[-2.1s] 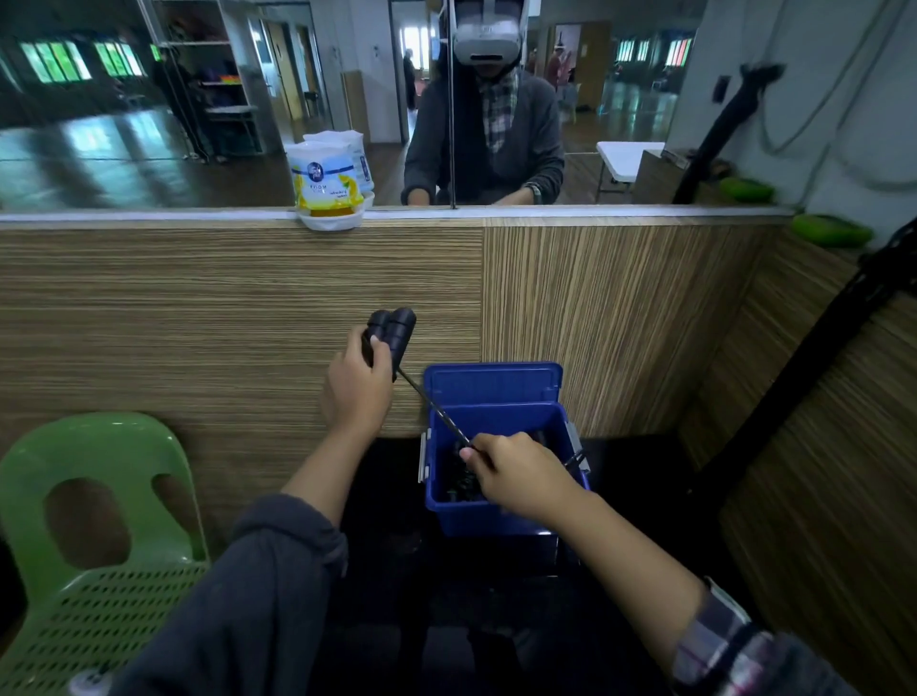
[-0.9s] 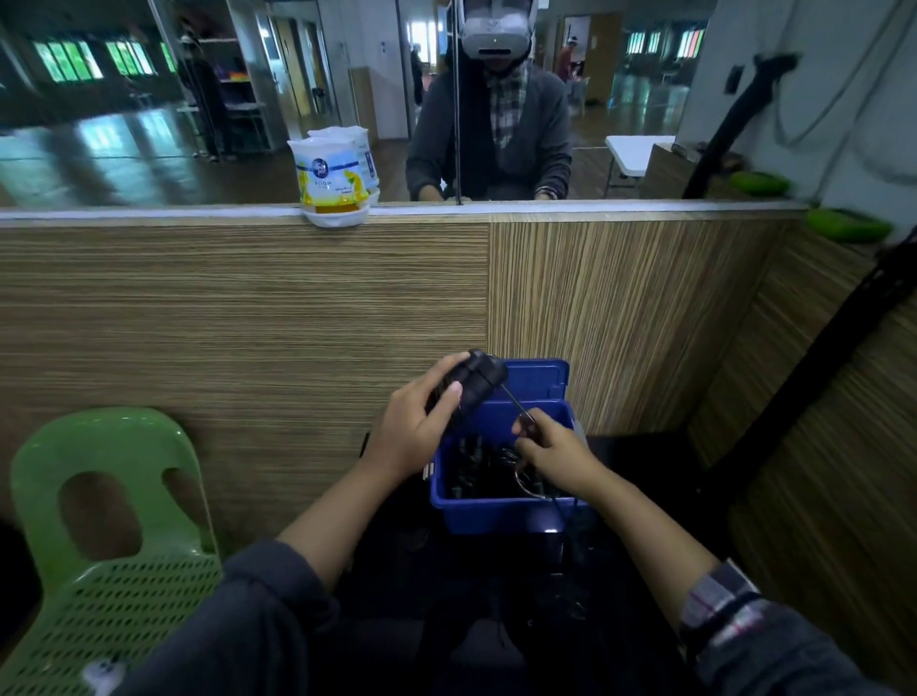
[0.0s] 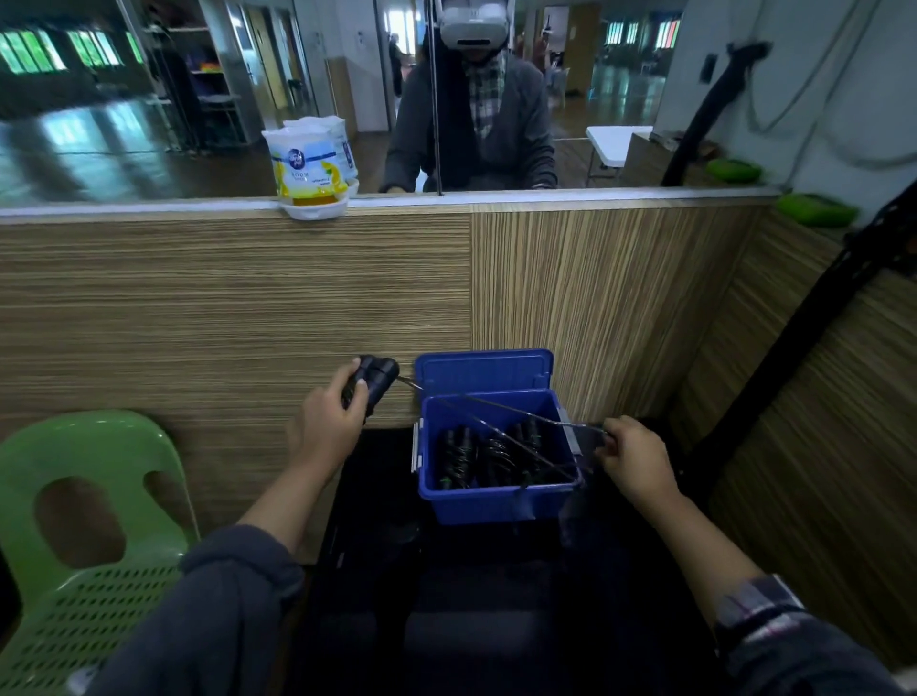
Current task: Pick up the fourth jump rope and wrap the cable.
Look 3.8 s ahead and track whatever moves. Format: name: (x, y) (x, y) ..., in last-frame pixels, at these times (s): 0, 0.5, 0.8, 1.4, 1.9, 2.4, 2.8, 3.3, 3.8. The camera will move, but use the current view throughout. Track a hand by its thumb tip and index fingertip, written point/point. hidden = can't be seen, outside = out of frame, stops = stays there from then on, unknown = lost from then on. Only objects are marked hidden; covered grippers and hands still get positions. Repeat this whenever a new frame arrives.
black jump rope: (367, 386) (375, 385) (368, 393) (337, 405) (322, 409) (335, 415) (346, 425) (421, 424) (480, 468)
left hand: (359, 380)/(355, 360) (370, 377)/(367, 359) (362, 387)/(362, 371) (332, 395)/(332, 388) (313, 394)/(319, 388) (324, 397)/(324, 391) (336, 409)/(340, 401) (430, 430)/(421, 401) (495, 484)/(486, 450)
right hand: (601, 449)/(602, 450) (627, 416)/(635, 434) (652, 505)/(643, 475) (634, 481)/(657, 496) (666, 518)/(650, 476) (657, 489)/(657, 487) (660, 512)/(643, 501) (606, 499)/(599, 499) (458, 481)/(486, 467)

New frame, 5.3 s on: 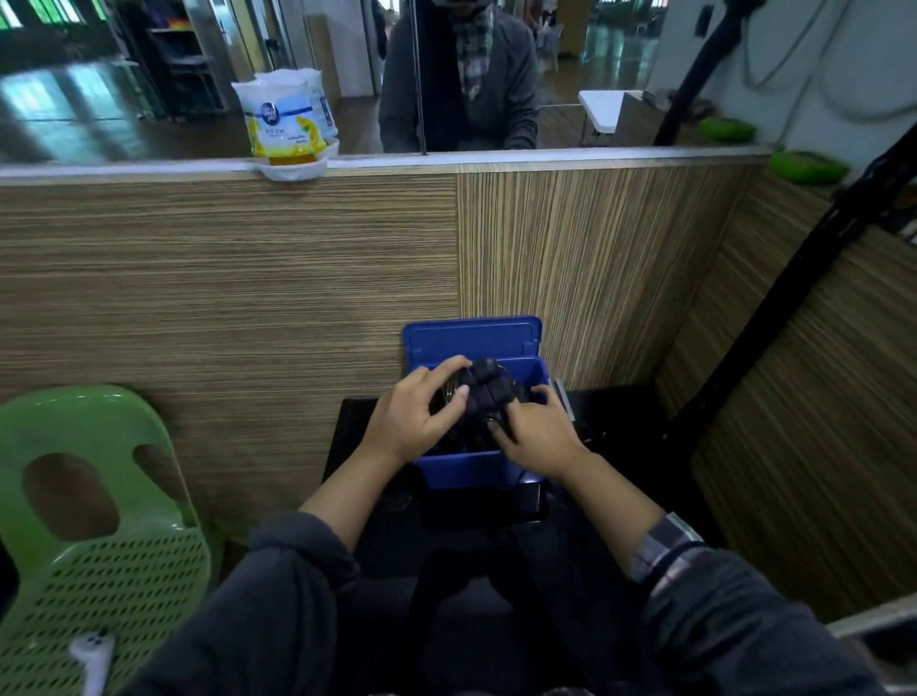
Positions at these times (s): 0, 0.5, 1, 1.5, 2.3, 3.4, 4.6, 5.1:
black jump rope: (476, 392) (404, 353) (464, 419) (492, 453) (438, 407) (427, 429) (484, 457) (468, 410)
left hand: (464, 386)/(465, 358) (392, 344)/(387, 337) (459, 408)/(459, 377) (493, 462)/(502, 404) (428, 404)/(436, 369) (404, 423)/(416, 398) (467, 456)/(484, 428) (454, 406)/(454, 389)
right hand: (490, 422)/(494, 406) (468, 447)/(466, 445) (482, 414)/(489, 429) (501, 423)/(538, 430) (511, 405)/(526, 401) (563, 408)/(565, 431) (504, 422)/(509, 436) (496, 430)/(493, 459)

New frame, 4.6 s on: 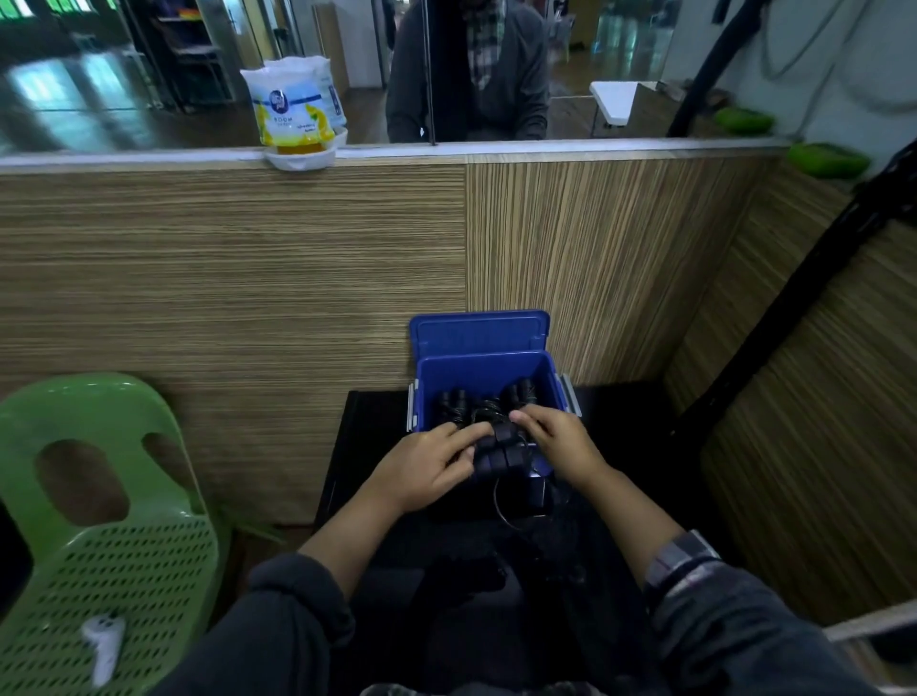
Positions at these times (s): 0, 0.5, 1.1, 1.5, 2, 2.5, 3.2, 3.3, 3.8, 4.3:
black jump rope: (490, 451) (475, 403) (431, 393) (482, 469) (499, 436) (401, 389) (430, 419) (436, 421) (441, 442) (472, 457)
left hand: (473, 449)/(491, 421) (461, 399)/(461, 382) (422, 381)/(415, 382) (494, 488)/(486, 452) (493, 445)/(500, 409) (404, 385)/(397, 377) (432, 423)/(421, 398) (439, 429)/(428, 404) (445, 444)/(430, 421) (479, 461)/(462, 434)
right hand: (511, 415)/(515, 430) (502, 423)/(499, 452) (449, 454)/(463, 476) (488, 431)/(488, 444) (502, 393)/(498, 446) (500, 414)/(498, 434) (518, 452)/(518, 452) (503, 467)/(495, 462) (532, 419)/(524, 431) (534, 418)/(531, 422)

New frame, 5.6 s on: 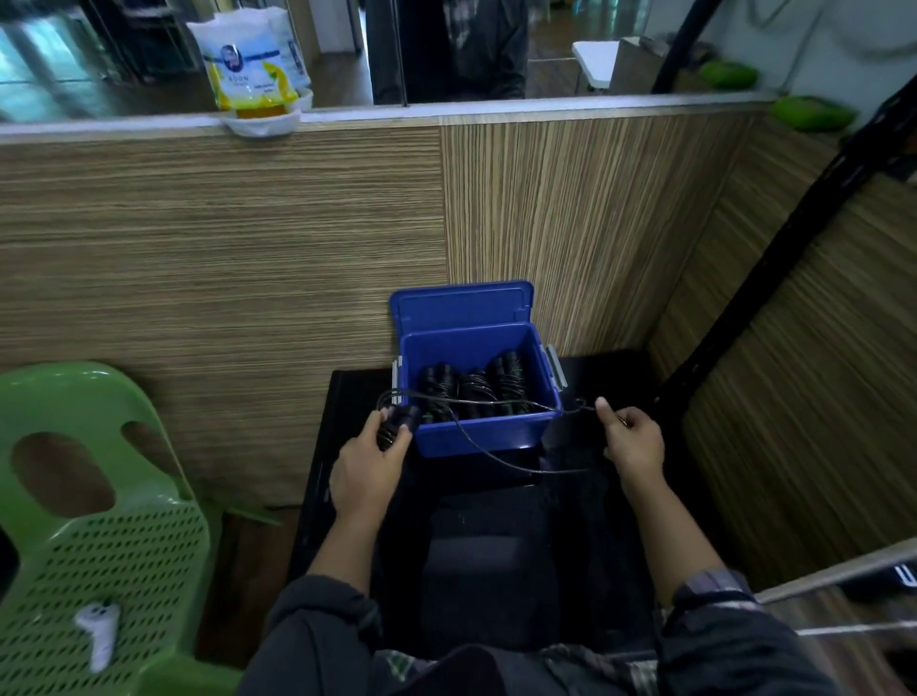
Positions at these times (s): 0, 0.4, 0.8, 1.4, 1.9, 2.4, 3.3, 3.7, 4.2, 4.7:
black jump rope: (397, 426) (424, 427) (470, 458) (484, 471) (450, 398) (428, 374) (374, 353) (385, 355) (474, 424) (465, 385)
left hand: (401, 425)/(381, 412) (428, 433)/(411, 412) (481, 459)/(465, 427) (486, 483)/(486, 436) (449, 400)/(439, 374) (427, 372)/(418, 354) (369, 348)/(357, 343) (385, 347)/(373, 343) (462, 430)/(467, 396) (467, 398)/(463, 351)
right hand: (603, 398)/(610, 430) (603, 445)/(598, 466) (524, 406)/(523, 422) (505, 434)/(474, 434) (470, 463)/(478, 472) (469, 454)/(451, 426) (458, 430)/(452, 418) (443, 457)/(450, 453) (478, 377)/(480, 390) (480, 354)/(457, 365)

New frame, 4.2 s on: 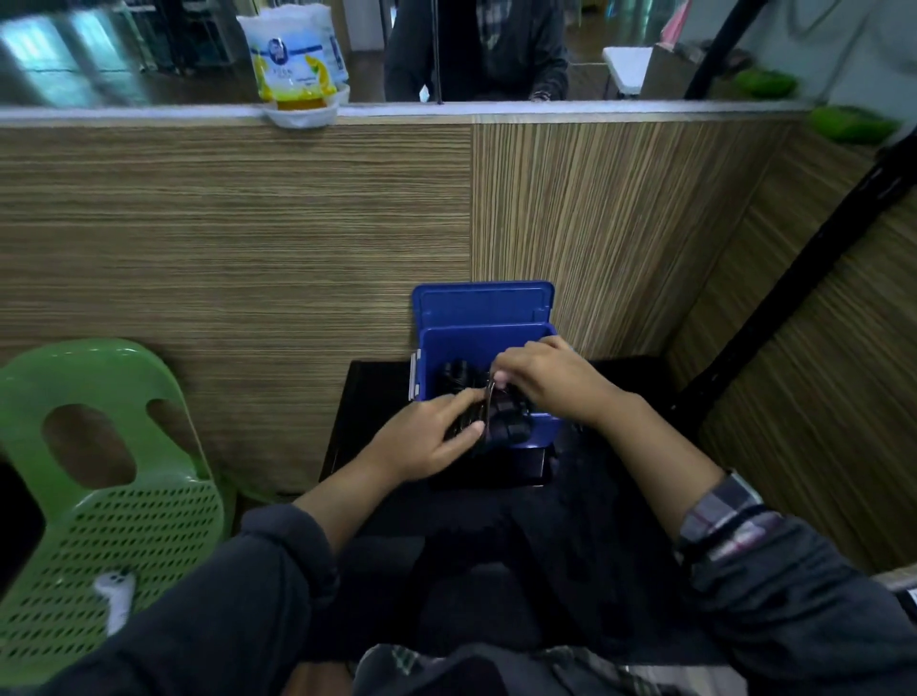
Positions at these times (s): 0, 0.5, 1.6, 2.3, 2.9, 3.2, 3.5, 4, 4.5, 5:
black jump rope: (491, 418) (486, 378) (430, 362) (423, 376) (416, 381) (393, 391) (460, 407) (452, 376) (452, 385) (452, 395)
left hand: (480, 422)/(486, 390) (488, 390)/(486, 344) (428, 357)/(424, 345) (412, 366)/(414, 359) (414, 372)/(404, 365) (398, 384)/(378, 374) (461, 417)/(464, 385) (454, 371)/(449, 350) (458, 379)/(435, 360) (454, 392)/(438, 378)
right hand: (498, 372)/(499, 384) (502, 349)/(478, 359) (518, 367)/(529, 390) (463, 441)/(487, 415) (454, 466)/(450, 412) (453, 420)/(469, 434) (494, 376)/(484, 373) (464, 426)/(460, 430) (484, 451)/(475, 438) (463, 451)/(445, 450)

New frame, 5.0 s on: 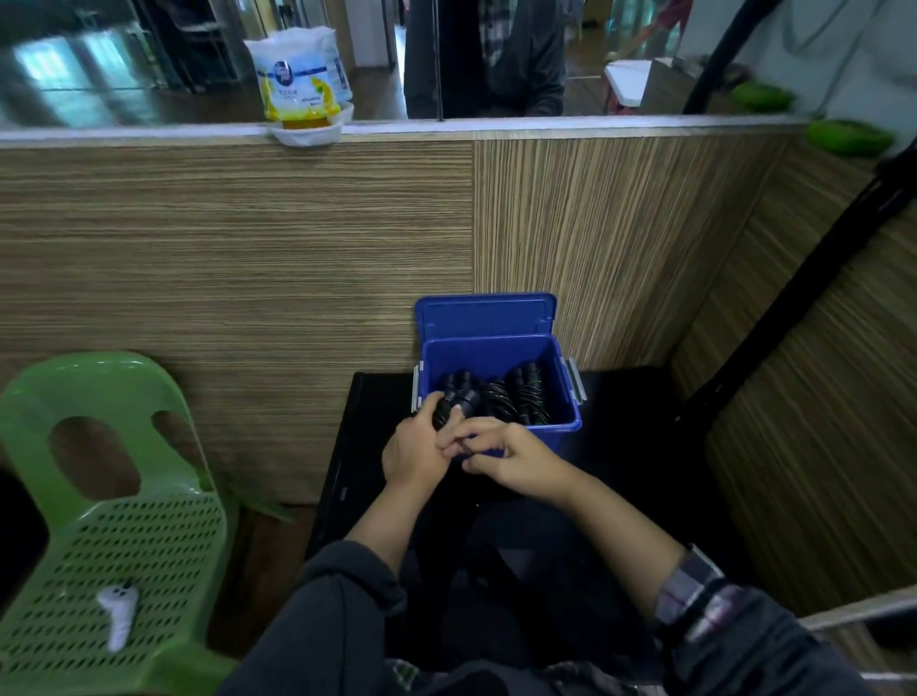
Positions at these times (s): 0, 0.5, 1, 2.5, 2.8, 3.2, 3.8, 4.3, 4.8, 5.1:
black jump rope: (454, 408) (462, 421) (440, 413) (464, 415) (476, 406) (476, 398) (470, 405) (474, 424) (490, 427) (495, 420)
left hand: (456, 404)/(440, 390) (466, 420)/(447, 401) (434, 404)/(425, 403) (460, 410)/(454, 383) (474, 400)/(469, 376) (484, 403)/(474, 376) (476, 408)/(474, 384) (472, 403)/(486, 403) (484, 425)/(496, 400) (485, 419)/(503, 366)
right hand: (465, 464)/(447, 463) (508, 423)/(485, 404) (514, 443)/(535, 444) (483, 408)/(491, 415) (506, 389)/(505, 395) (517, 382)/(511, 387) (502, 380)/(484, 389) (500, 385)/(494, 395) (501, 389)/(494, 407) (495, 377)/(488, 394)

